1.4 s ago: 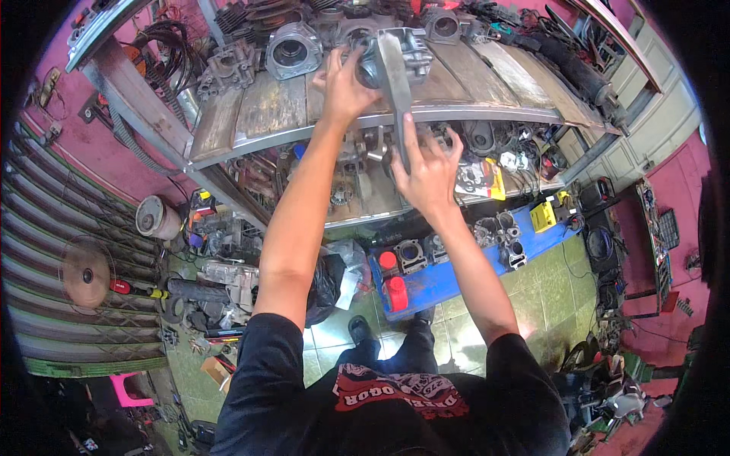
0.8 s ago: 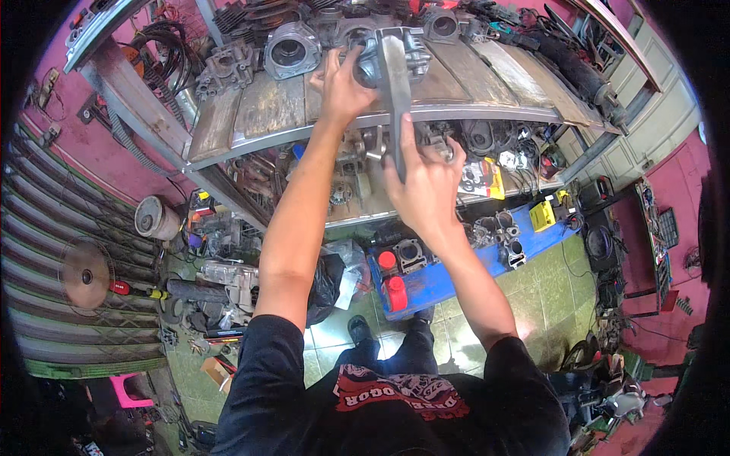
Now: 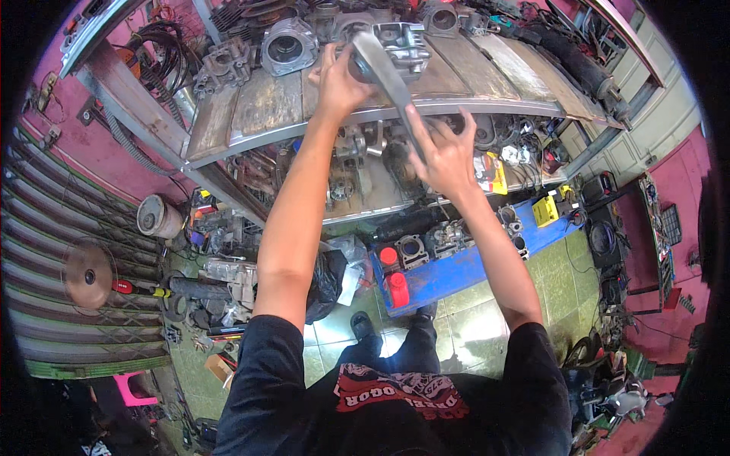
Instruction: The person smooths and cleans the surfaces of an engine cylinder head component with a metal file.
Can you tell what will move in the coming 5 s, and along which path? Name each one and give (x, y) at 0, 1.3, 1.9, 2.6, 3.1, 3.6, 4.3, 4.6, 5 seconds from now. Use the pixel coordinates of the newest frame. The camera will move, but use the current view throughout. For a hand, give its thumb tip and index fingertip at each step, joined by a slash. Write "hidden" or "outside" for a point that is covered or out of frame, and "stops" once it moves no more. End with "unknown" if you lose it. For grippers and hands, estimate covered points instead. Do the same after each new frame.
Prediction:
long-handled wire brush: (398, 93) (414, 76) (427, 66) (441, 89) (428, 121) (400, 112) (392, 97) (423, 79) (440, 97)
right hand: (416, 145)/(412, 103) (413, 126)/(427, 78) (419, 123)/(434, 77) (437, 139)/(451, 97) (413, 168)/(437, 130) (400, 170)/(411, 133) (390, 152)/(400, 106) (416, 135)/(430, 89) (429, 146)/(449, 106)

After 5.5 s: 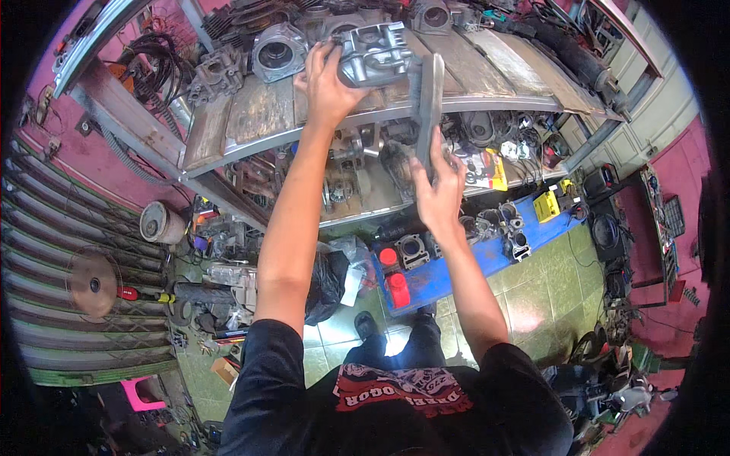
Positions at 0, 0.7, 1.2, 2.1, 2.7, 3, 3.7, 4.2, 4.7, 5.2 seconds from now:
long-handled wire brush: (429, 114) (437, 119) (432, 112) (435, 114) (427, 101) (426, 98) (435, 106) (370, 38) (368, 68) (368, 70)
silver finned cylinder head: (374, 54) (383, 66) (385, 63) (383, 61) (379, 58) (379, 56) (380, 55) (382, 52) (386, 54) (388, 56)
left hand: (375, 86)/(344, 47) (380, 99)/(348, 58) (375, 93)/(362, 59) (384, 79)/(344, 63) (375, 77)/(346, 57) (378, 71)/(341, 55) (376, 82)/(344, 52) (374, 86)/(346, 53) stops
right hand: (414, 158)/(439, 122) (419, 166)/(445, 133) (419, 148)/(440, 119) (420, 151)/(441, 121) (408, 137)/(430, 110) (408, 132)/(429, 107) (418, 142)/(438, 115) (372, 92)/(380, 50) (371, 125)/(378, 81) (368, 126)/(376, 81)

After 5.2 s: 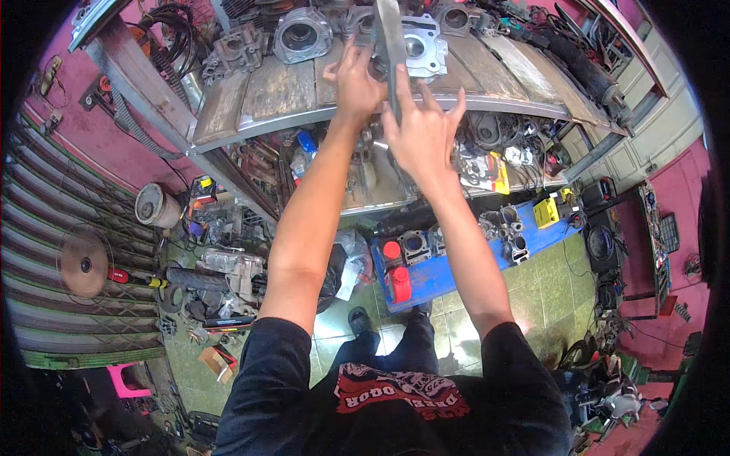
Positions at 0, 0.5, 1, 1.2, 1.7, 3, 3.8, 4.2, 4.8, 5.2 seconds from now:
long-handled wire brush: (395, 57) (395, 77) (404, 89) (415, 71) (414, 55) (416, 65) (434, 89) (457, 92) (452, 100) (411, 65)
right hand: (389, 112)/(402, 68) (385, 131)/(400, 87) (398, 136)/(411, 95) (405, 126)/(419, 83) (404, 108)/(421, 65) (415, 118)/(427, 75) (428, 143)/(441, 103) (442, 140)/(464, 103) (439, 153)/(460, 112) (404, 120)/(413, 75)

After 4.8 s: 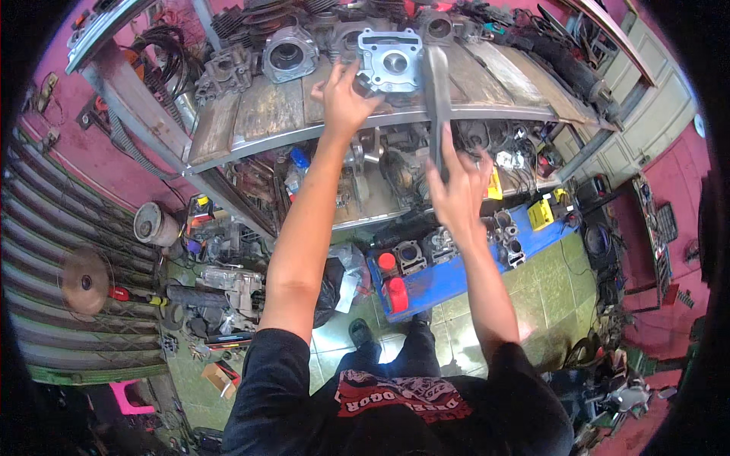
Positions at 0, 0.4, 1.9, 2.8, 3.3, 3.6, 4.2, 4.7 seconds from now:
long-handled wire brush: (440, 112) (399, 80) (425, 74) (429, 66) (438, 74) (445, 77) (438, 103) (456, 98)
silver finned cylinder head: (391, 64) (401, 62) (386, 60) (388, 59) (396, 54) (407, 50) (396, 59) (410, 65)
left hand: (386, 96)/(360, 60) (385, 96)/(359, 58) (391, 85)/(356, 53) (392, 76)/(378, 38) (397, 76)/(389, 31) (413, 74)/(408, 29) (400, 90)/(392, 43) (401, 96)/(413, 57)
right hand: (429, 164)/(448, 123) (395, 134)/(402, 89) (423, 118)/(435, 80) (424, 107)/(438, 71) (432, 116)/(445, 81) (441, 120)/(455, 85) (431, 149)/(448, 112) (441, 147)/(464, 110)

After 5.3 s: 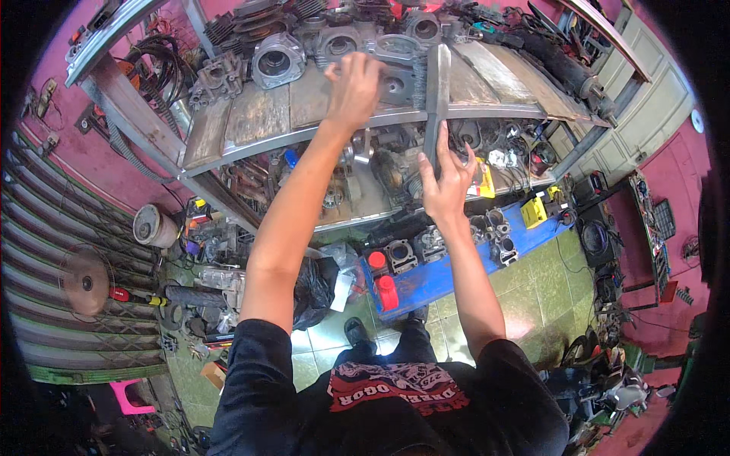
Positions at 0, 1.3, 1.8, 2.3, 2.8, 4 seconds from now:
long-handled wire brush: (438, 109) (444, 96) (445, 90) (389, 95) (397, 120) (415, 93)
left hand: (383, 88)/(384, 60) (396, 78)/(369, 79) (384, 86)/(363, 64) (368, 96)/(357, 62) (370, 98)/(360, 65) (375, 103)/(361, 66)
right hand: (421, 157)/(445, 121) (431, 139)/(451, 105) (430, 135)/(449, 98) (394, 145)/(401, 102) (398, 169)/(407, 122) (405, 153)/(422, 109)

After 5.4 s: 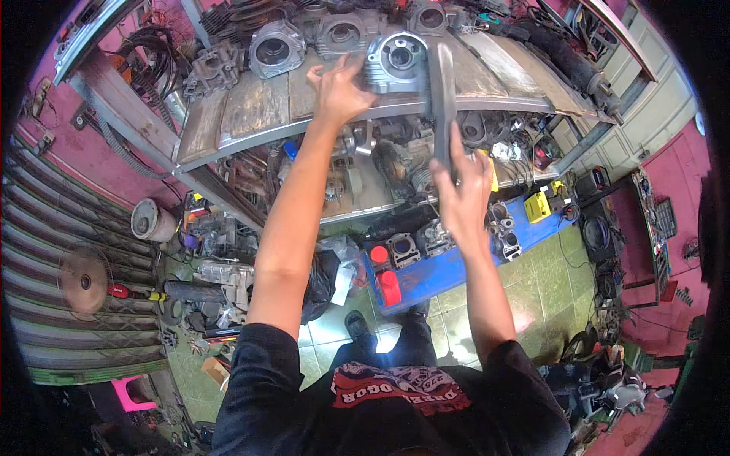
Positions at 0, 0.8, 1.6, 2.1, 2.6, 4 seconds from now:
long-handled wire brush: (444, 112) (435, 99) (420, 86) (425, 123) (463, 104) (427, 46)
left hand: (380, 92)/(364, 53) (377, 90)/(365, 53) (378, 92)/(368, 56) (376, 93)/(366, 54) (383, 92)/(367, 53) (371, 99)/(375, 66)
right hand: (435, 158)/(457, 116) (420, 155)/(443, 114) (413, 145)/(426, 101) (426, 173)/(442, 129) (450, 154)/(472, 120) (428, 98)/(440, 61)

